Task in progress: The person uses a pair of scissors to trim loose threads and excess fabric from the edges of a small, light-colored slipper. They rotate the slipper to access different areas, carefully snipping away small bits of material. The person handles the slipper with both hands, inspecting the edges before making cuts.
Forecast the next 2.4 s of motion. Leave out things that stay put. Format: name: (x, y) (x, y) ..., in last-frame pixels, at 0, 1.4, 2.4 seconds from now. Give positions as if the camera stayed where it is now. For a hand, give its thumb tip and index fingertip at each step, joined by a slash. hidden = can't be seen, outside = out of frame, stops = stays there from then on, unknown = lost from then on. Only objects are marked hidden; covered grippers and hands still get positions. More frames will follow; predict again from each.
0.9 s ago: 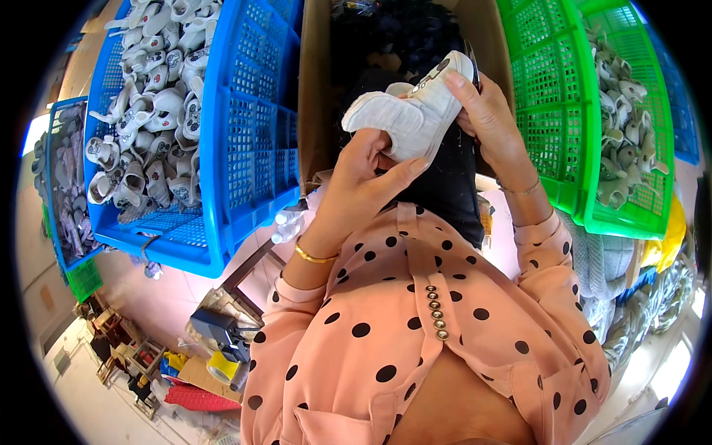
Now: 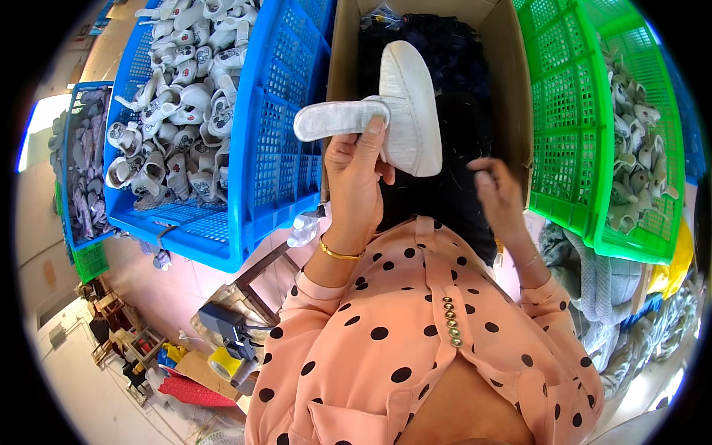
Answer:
small white slipper: (405, 111) (424, 122) (427, 123)
left hand: (381, 121)/(384, 115) (409, 161)/(399, 137) (410, 158)/(400, 133)
right hand: (469, 180)/(475, 160) (471, 150)/(510, 149) (472, 153)/(512, 152)

